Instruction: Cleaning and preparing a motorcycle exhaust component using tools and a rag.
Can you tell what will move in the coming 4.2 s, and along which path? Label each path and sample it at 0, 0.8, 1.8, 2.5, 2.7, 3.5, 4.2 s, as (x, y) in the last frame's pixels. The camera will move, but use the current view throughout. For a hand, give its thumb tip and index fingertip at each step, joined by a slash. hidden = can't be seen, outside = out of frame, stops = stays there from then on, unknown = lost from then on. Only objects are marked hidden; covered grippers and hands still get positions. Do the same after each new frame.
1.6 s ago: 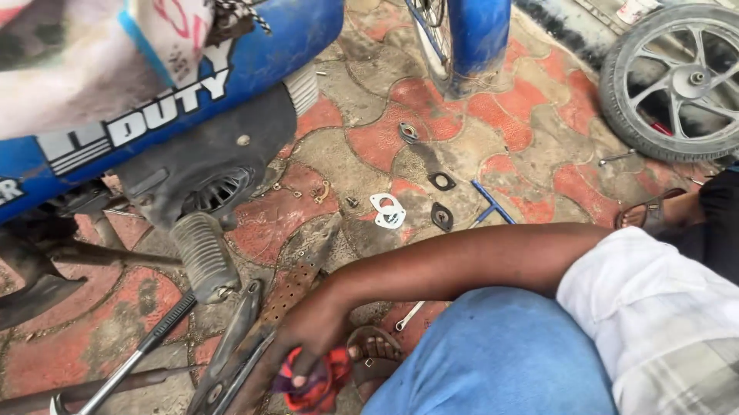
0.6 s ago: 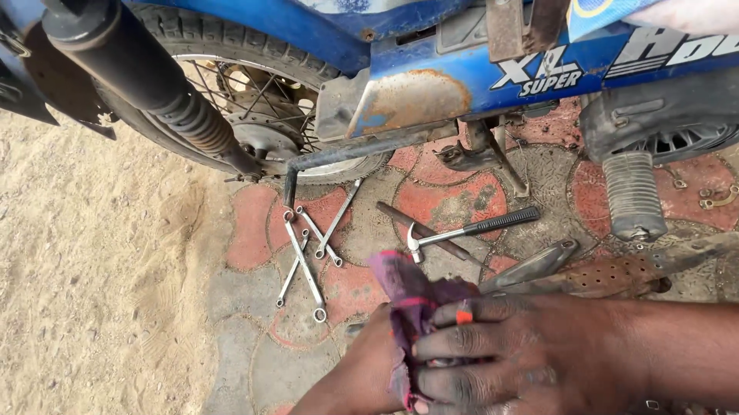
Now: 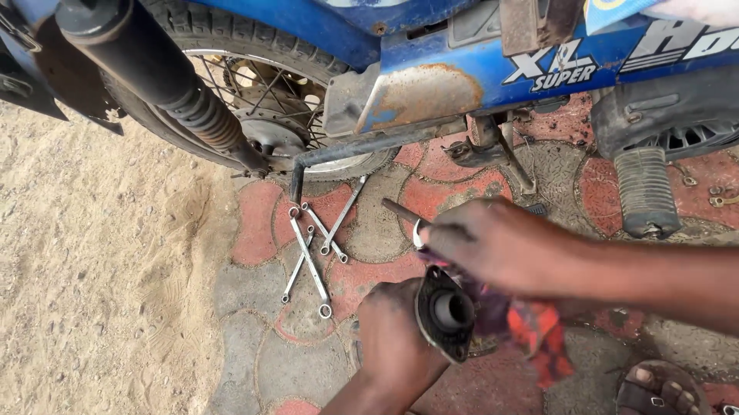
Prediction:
purple and red rag: (522, 323) (431, 329) (404, 311) (572, 386) (559, 365) stops
exhaust pipe with flange and rusty muffler: (446, 314) (437, 337) (425, 347) (398, 368) (419, 377) (408, 365) (424, 387)
left hand: (466, 319)/(440, 309) (465, 354)/(451, 327) (449, 342)/(424, 310) (429, 381)/(427, 344) (441, 391)/(435, 350) (446, 403)/(447, 356) (456, 404)/(459, 353)
right hand: (422, 236)/(444, 243) (448, 381)/(427, 346) (435, 364)/(391, 324) (496, 382)/(501, 367) (410, 323)/(439, 305) (426, 346)/(406, 316) (415, 336)/(423, 338)

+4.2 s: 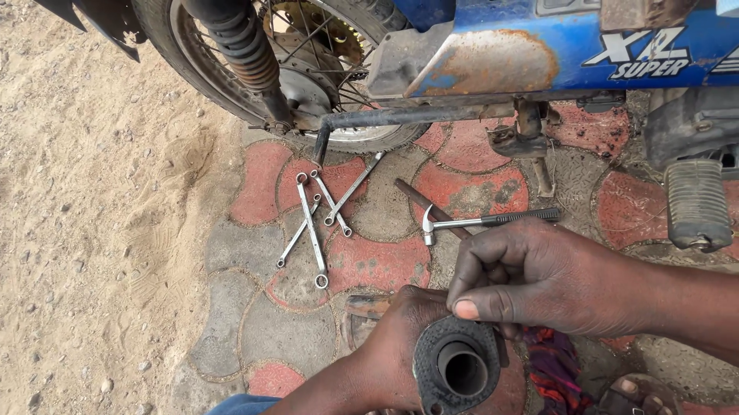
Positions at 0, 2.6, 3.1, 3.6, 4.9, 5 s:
exhaust pipe with flange and rusty muffler: (458, 365) hidden (415, 332) (381, 282) (365, 252) (371, 265)
yellow utility knife: hidden outside outside (616, 202) (540, 169) (469, 225)
right hand: (464, 312)/(464, 317) outside unknown

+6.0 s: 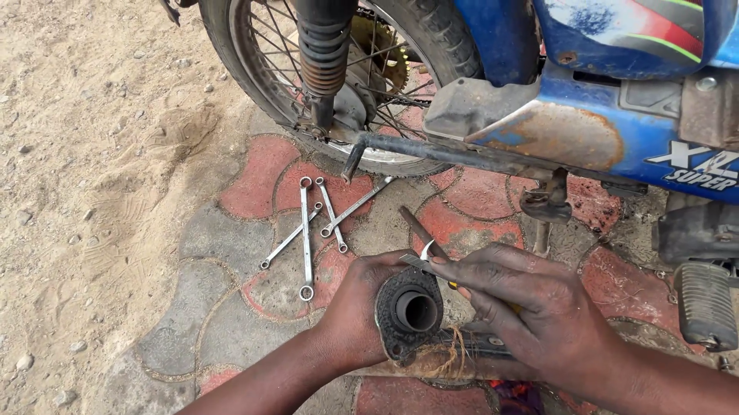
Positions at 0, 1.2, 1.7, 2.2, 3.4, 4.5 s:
exhaust pipe with flange and rusty muffler: (411, 314) hidden hidden (596, 393) (421, 306) (423, 364)
yellow utility knife: (468, 288) (589, 276) outside (662, 311) (510, 326) (515, 331)
right hand: (470, 299)/(442, 266) (540, 281)/(525, 266) (727, 299)/(695, 278) (605, 317)/(591, 291) (482, 338)/(466, 313) (472, 337)/(449, 321)

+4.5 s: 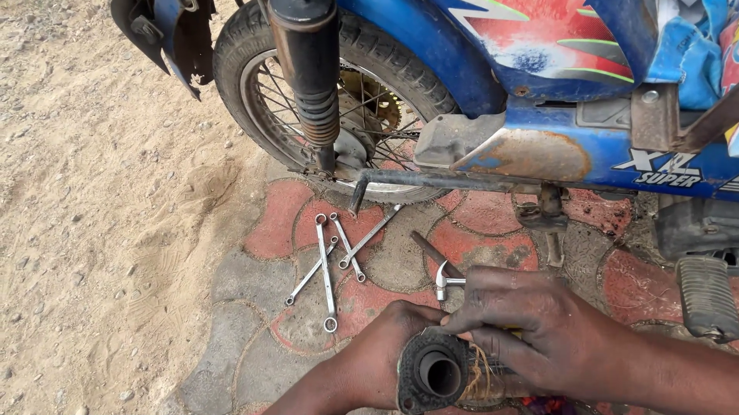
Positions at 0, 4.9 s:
right hand: (472, 340)/(449, 327) outside

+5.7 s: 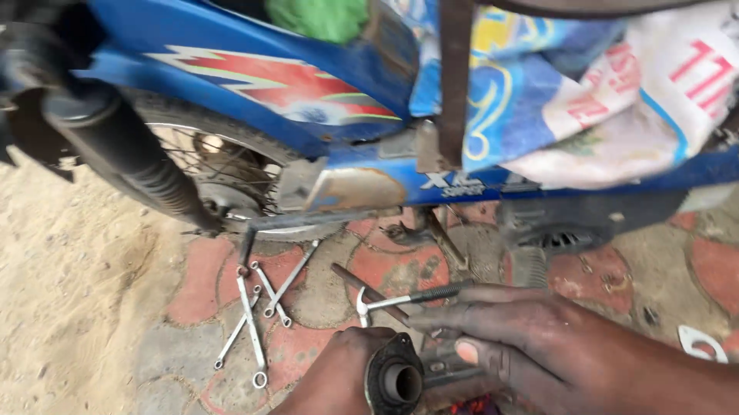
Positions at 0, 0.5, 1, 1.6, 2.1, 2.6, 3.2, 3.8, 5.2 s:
exhaust pipe with flange and rusty muffler: (396, 378) (322, 377) (305, 387) (300, 397) (304, 398) (299, 400) (295, 397) outside (267, 374)
yellow utility knife: hidden (427, 349) (398, 352) (360, 355) (369, 356) (362, 355) (340, 366) (355, 369) (347, 360)
left hand: (407, 398)/(406, 376) (338, 393)/(341, 364) (320, 397)/(318, 367) (318, 402)/(320, 367) (319, 409)/(320, 376) (320, 414)/(314, 384) (319, 412)/(312, 387) outside/(310, 401) (296, 387)/(285, 362)
right hand: (473, 363)/(426, 334) (393, 326)/(372, 298) (349, 353)/(342, 345) (343, 365)/(317, 355) (343, 368)/(317, 354) (341, 366)/(312, 353) (315, 377)/(296, 363) (329, 379)/(305, 371) (318, 362)/(303, 349)

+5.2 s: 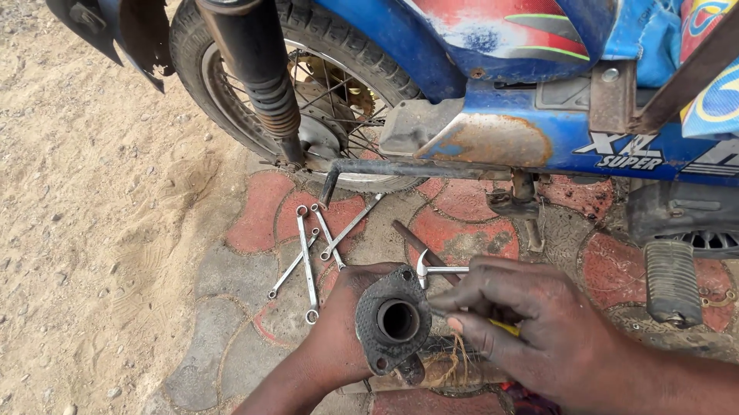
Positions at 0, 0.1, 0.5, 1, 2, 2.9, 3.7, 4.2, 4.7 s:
exhaust pipe with flange and rusty muffler: (394, 320) (395, 319) (399, 316) (398, 308) (396, 301) (399, 301) (387, 292) (382, 291) (396, 291)
yellow utility knife: (499, 326) (496, 333) (501, 324) (500, 327) (485, 350) (477, 356) (447, 320) (447, 314) (476, 365)
left hand: (428, 341)/(412, 313) (426, 332)/(412, 310) (430, 333)/(414, 310) (431, 321)/(409, 307) (431, 305)/(410, 293) (431, 304)/(412, 290) (420, 298)/(404, 292) (412, 292)/(402, 285) (423, 303)/(409, 290)
right hand: (460, 321)/(443, 304) (457, 331)/(442, 317) (456, 330)/(441, 317) (453, 331)/(442, 317) (445, 337)/(435, 329) (438, 348)/(418, 331) (435, 343)/(419, 326) (445, 335)/(426, 318) (439, 360)/(417, 336)

